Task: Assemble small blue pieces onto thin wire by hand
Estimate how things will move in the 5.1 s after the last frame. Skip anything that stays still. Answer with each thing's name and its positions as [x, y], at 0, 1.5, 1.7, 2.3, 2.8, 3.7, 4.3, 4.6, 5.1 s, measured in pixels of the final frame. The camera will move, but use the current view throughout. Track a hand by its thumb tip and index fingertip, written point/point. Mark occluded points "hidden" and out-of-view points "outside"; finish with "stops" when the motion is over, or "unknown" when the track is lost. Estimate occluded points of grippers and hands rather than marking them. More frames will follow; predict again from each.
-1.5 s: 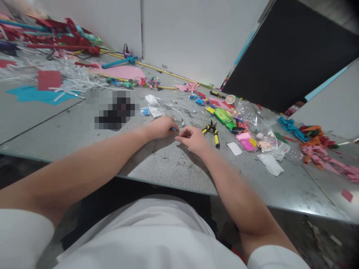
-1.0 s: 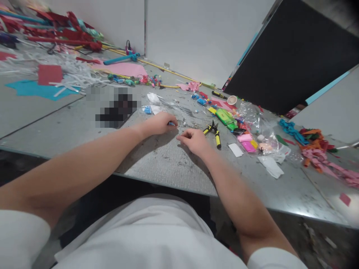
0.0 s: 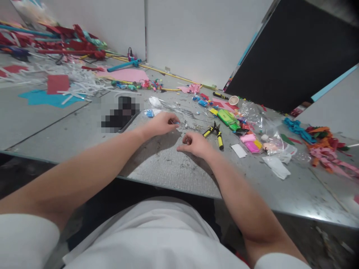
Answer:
thin wire with blue tip: [176, 124] [178, 130] [177, 130] [177, 130] [178, 131] [177, 131] stops
left hand: [178, 126]/[179, 125] [178, 133]/[178, 131] [179, 133]/[178, 132] [178, 132]/[178, 132] [177, 133]/[178, 132] stops
right hand: [176, 149]/[184, 144] [183, 144]/[186, 142] [182, 146]/[185, 141] [179, 143]/[178, 143] [176, 141]/[179, 147] [176, 145]/[181, 147] [172, 141]/[177, 135] [171, 158]/[173, 140] [173, 139]/[180, 134]

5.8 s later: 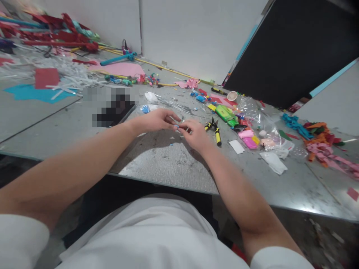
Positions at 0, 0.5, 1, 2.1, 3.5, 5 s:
thin wire with blue tip: [177, 126] [175, 128] [171, 127] [178, 124] [177, 128] [188, 131]
left hand: [177, 129]/[181, 123] [176, 131]/[176, 131] [173, 130]/[171, 129] [178, 128]/[173, 130] [178, 131]/[175, 132] [185, 131]/[182, 132]
right hand: [177, 129]/[176, 130] [191, 122]/[191, 129] [177, 134]/[180, 136] [179, 127]/[175, 125] [179, 128]/[180, 128] [191, 132]/[192, 143]

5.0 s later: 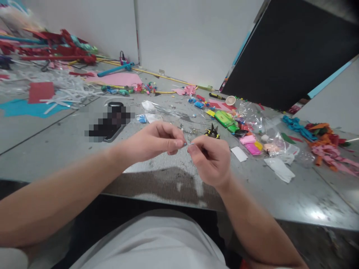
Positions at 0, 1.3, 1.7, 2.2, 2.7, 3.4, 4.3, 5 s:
thin wire with blue tip: [187, 144] [189, 156] [189, 155] [186, 160] [186, 160] [186, 156] [182, 159] [184, 148]
left hand: [184, 145]/[180, 145] [191, 158]/[186, 160] [189, 155]/[185, 158] [190, 160]/[186, 163] [189, 160]/[186, 163] [190, 156]/[190, 157] [183, 161]/[188, 165] [183, 154]/[185, 151]
right hand: [190, 146]/[192, 157] [191, 160]/[200, 173] [189, 159]/[200, 173] [186, 164]/[194, 172] [187, 163]/[194, 172] [185, 161]/[197, 173] [175, 167]/[187, 170] [182, 152]/[190, 164]

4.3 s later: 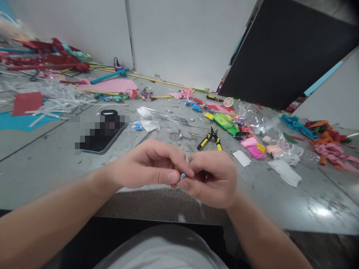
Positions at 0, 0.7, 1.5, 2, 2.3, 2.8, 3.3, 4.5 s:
thin wire with blue tip: [183, 176] [184, 161] [164, 144] [171, 142] [175, 144] [166, 143] [166, 136] [176, 144]
left hand: [184, 179]/[190, 183] [184, 169]/[186, 164] [162, 153]/[165, 153] [169, 145]/[169, 142] [173, 149]/[176, 144] [167, 148]/[168, 147] [170, 138]/[169, 140] [178, 147]/[173, 151]
right hand: [174, 186]/[189, 185] [182, 166]/[192, 179] [187, 142]/[188, 148] [182, 147]/[180, 147] [178, 145]/[177, 149] [190, 137]/[190, 144] [178, 147]/[181, 155] [178, 147]/[172, 145]

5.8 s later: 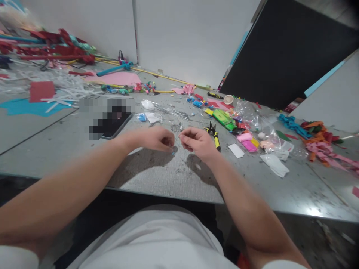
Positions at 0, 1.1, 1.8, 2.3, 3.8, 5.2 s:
thin wire with blue tip: [172, 146] [170, 131] [183, 145] [183, 148] stops
left hand: [171, 151]/[169, 149] [180, 138]/[179, 139] [185, 148]/[181, 146] [183, 151]/[181, 148] [182, 153]/[180, 150] [181, 152]/[181, 151]
right hand: [178, 137]/[179, 139] [197, 122]/[193, 133] [184, 149]/[190, 162] [184, 150]/[191, 164] [185, 152]/[188, 162] [180, 152]/[189, 165]

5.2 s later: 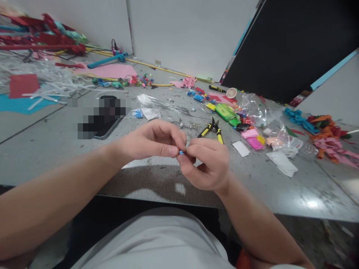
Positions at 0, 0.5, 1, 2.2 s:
thin wire with blue tip: [182, 152] [180, 156] [179, 156] [165, 131]
left hand: [182, 156]/[181, 154] [184, 158]/[179, 159] [182, 161]/[180, 161] [162, 133]/[166, 132]
right hand: [180, 155]/[191, 169] [177, 160]/[193, 173] [173, 162]/[190, 170] [186, 127]/[189, 138]

